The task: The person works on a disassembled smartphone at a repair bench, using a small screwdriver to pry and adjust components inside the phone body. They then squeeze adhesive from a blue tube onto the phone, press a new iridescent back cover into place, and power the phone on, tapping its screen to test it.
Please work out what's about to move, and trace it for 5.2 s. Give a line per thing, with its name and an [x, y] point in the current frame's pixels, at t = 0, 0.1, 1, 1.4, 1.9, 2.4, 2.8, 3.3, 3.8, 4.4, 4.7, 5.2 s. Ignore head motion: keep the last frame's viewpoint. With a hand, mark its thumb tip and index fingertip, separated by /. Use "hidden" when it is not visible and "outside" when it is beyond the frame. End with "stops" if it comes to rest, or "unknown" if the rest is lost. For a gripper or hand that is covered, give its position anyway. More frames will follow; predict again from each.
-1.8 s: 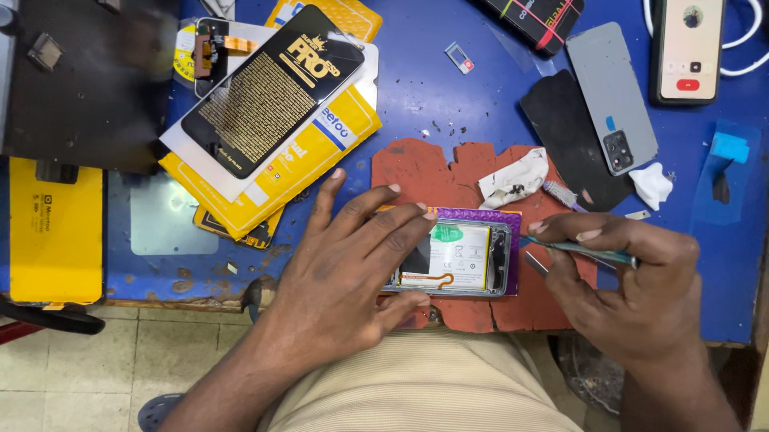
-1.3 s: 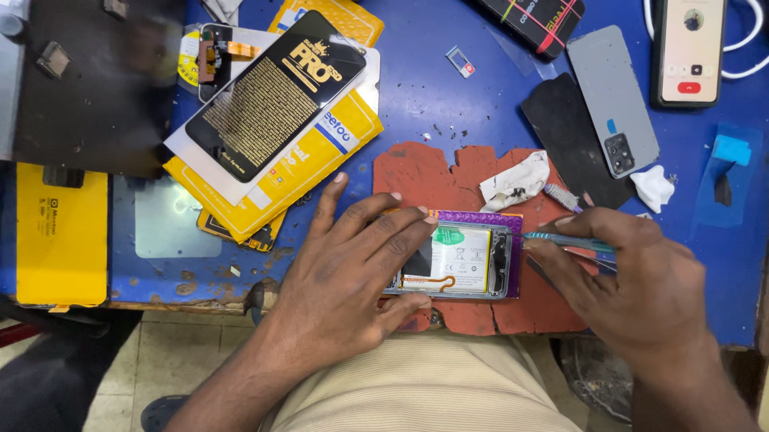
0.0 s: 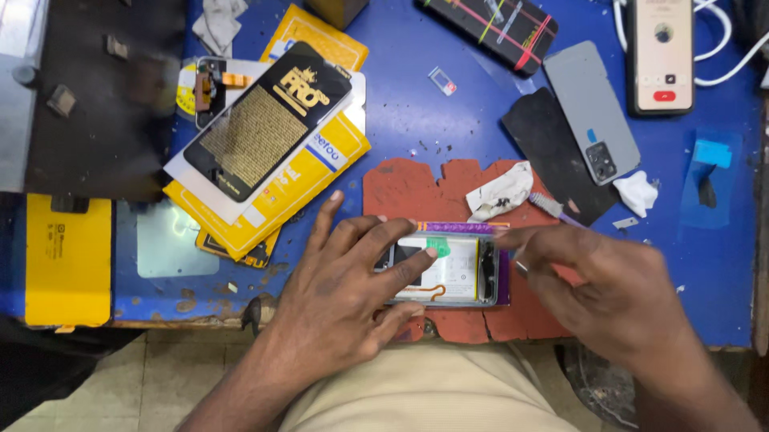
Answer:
teal precision screwdriver: [556, 242] [556, 242] [550, 240] [547, 246] [551, 247] [552, 212] [553, 182] [554, 143] [510, 133] [498, 247] [495, 252] [522, 268]
left hand: [411, 317]/[426, 258] [411, 318]/[425, 259] [412, 316]/[427, 257] [408, 316]/[425, 258] [405, 317]/[420, 259] [401, 316]/[418, 258] [401, 317]/[418, 257] [425, 312]/[425, 250] [387, 249]/[379, 251] [410, 266]/[401, 255] [409, 269]/[402, 261] [438, 304]/[423, 225]
right hand: [522, 263]/[529, 253] [518, 247]/[550, 220] [514, 250]/[540, 211] [506, 248]/[535, 224] [512, 257]/[545, 230] [500, 270]/[505, 247] [497, 260]/[500, 232] [525, 153]/[577, 108] [488, 144]/[521, 101] [479, 259]/[522, 224] [477, 265]/[520, 230] [494, 277]/[551, 244]

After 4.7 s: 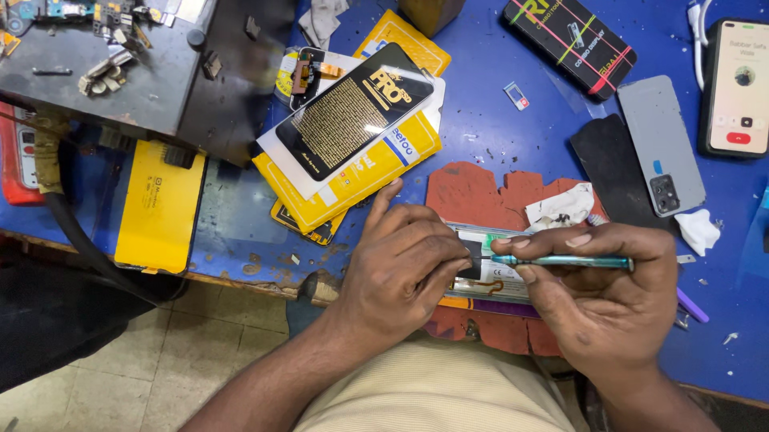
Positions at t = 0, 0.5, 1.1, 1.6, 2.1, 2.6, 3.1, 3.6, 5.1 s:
teal precision screwdriver: [555, 260] [581, 280] [591, 325] [591, 329] [577, 313] [580, 319] [574, 317] [571, 322] [685, 204]
left hand: [463, 266]/[458, 257] [487, 305]/[486, 225] [472, 315]/[487, 229] [473, 314]/[488, 229] [470, 312]/[484, 230] [473, 313]/[488, 228] [473, 311]/[489, 228] [475, 311]/[490, 229] [481, 312]/[493, 227]
right hand: [532, 271]/[586, 242] [549, 286]/[618, 259] [579, 333]/[622, 322] [562, 328]/[598, 328] [549, 308]/[610, 300] [559, 320]/[604, 320] [569, 327]/[608, 323] [562, 333]/[593, 325] [644, 210]/[735, 177]

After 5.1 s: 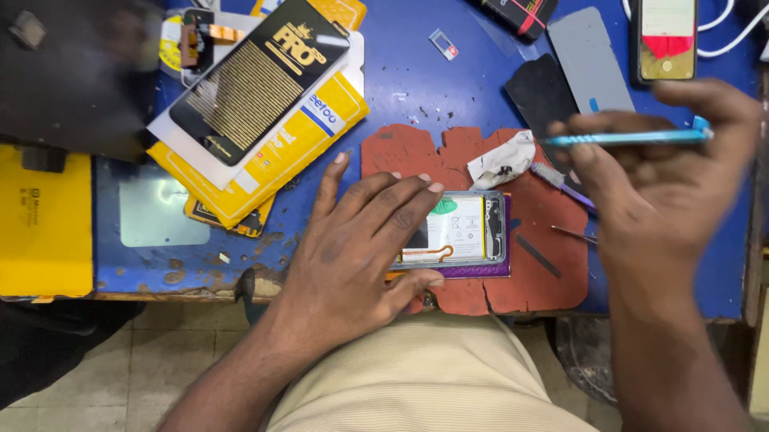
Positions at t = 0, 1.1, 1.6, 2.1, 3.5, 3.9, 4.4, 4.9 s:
teal precision screwdriver: [619, 138] [511, 211] [497, 234] [515, 242] [559, 268] [535, 267] stops
left hand: [433, 281]/[431, 190] [416, 245]/[411, 218] [408, 240]/[406, 229] [430, 261]/[424, 205] [429, 277]/[431, 194] stops
right hand: [581, 150]/[664, 103] [485, 225]/[542, 187] [468, 245]/[531, 213] [487, 248]/[550, 216] [521, 267]/[561, 253] [523, 279]/[566, 263] [522, 293]/[557, 279] [534, 288]/[568, 282]

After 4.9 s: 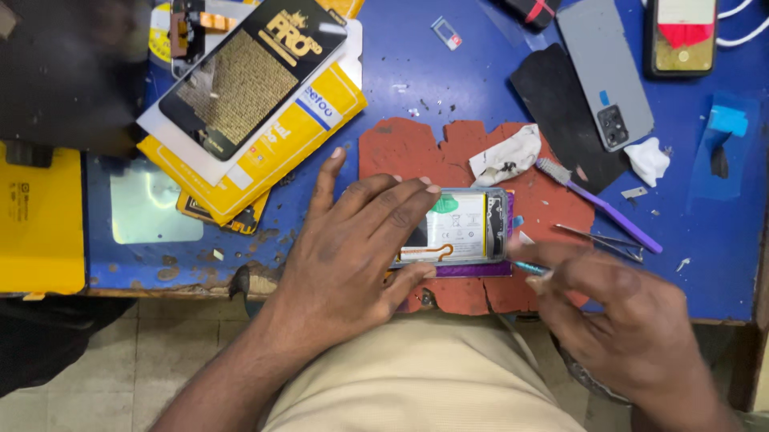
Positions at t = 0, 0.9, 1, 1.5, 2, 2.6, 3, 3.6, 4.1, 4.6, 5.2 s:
teal precision screwdriver: [538, 271] [616, 200] [600, 142] [533, 88] [510, 190] [501, 228] [556, 236] [581, 229] [576, 229] [570, 217] [544, 223]
left hand: [425, 277]/[428, 192] [430, 279]/[434, 190] [437, 284]/[435, 188] [388, 220]/[387, 203] [417, 242]/[412, 219] [409, 242]/[404, 233] [434, 286]/[436, 190] [422, 278]/[432, 187] stops
right hand: [535, 290]/[571, 284] [575, 206]/[630, 176] [556, 155]/[620, 125] [505, 99]/[559, 60] [492, 205]/[540, 160] [473, 238]/[533, 205] [527, 242]/[600, 213] [558, 231]/[612, 213] [548, 230]/[605, 212] [540, 218]/[589, 192] [532, 238]/[564, 222]

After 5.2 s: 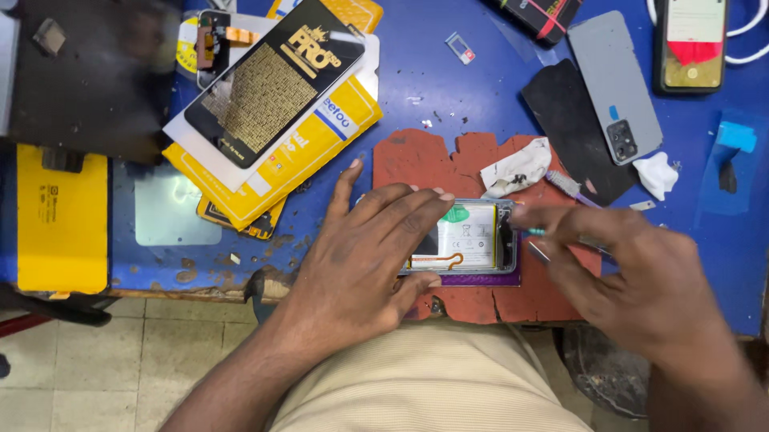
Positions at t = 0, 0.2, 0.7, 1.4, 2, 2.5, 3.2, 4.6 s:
teal precision screwdriver: [553, 235] [568, 228] [566, 238] [621, 142] [557, 125] [518, 213] [518, 233] [570, 259]
left hand: [429, 287]/[441, 199] [429, 288]/[441, 198] [429, 290]/[442, 199] [433, 290]/[448, 198] [403, 226]/[396, 221] [423, 243]/[415, 233] [425, 248]/[418, 239] [436, 285]/[440, 200]
right hand: [541, 250]/[573, 235] [539, 240]/[588, 209] [539, 254]/[575, 231] [574, 145]/[644, 117] [520, 132]/[579, 105] [491, 231]/[551, 191] [494, 243]/[551, 216] [539, 259]/[598, 242]

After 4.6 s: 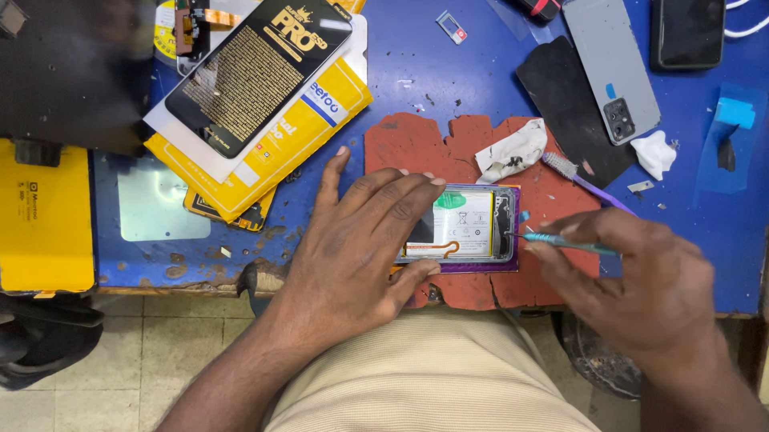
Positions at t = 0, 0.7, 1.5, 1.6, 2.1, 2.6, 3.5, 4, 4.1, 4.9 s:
teal precision screwdriver: [567, 244] hidden hidden [561, 237] [562, 238] [555, 67] [508, 181] [505, 190] [505, 190] [504, 207]
opened smartphone with exposed battery: [433, 223] [432, 222] [432, 222] [432, 222] [432, 223] [453, 220] stops
left hand: [432, 274]/[433, 186] [433, 272]/[432, 185] [431, 272]/[430, 185] [434, 273]/[430, 184] [431, 272]/[430, 186] [439, 248]/[429, 178] [417, 225]/[409, 204] [414, 222]/[403, 215] [414, 222]/[403, 215] [423, 273]/[404, 171]
right hand: [536, 245]/[595, 225] [535, 252]/[539, 238] [537, 239]/[566, 221] [535, 246]/[551, 224] [527, 240]/[561, 220] [530, 79]/[582, 36] [487, 194]/[537, 157] [481, 205]/[538, 164] [480, 205]/[537, 164] [480, 221]/[533, 180]

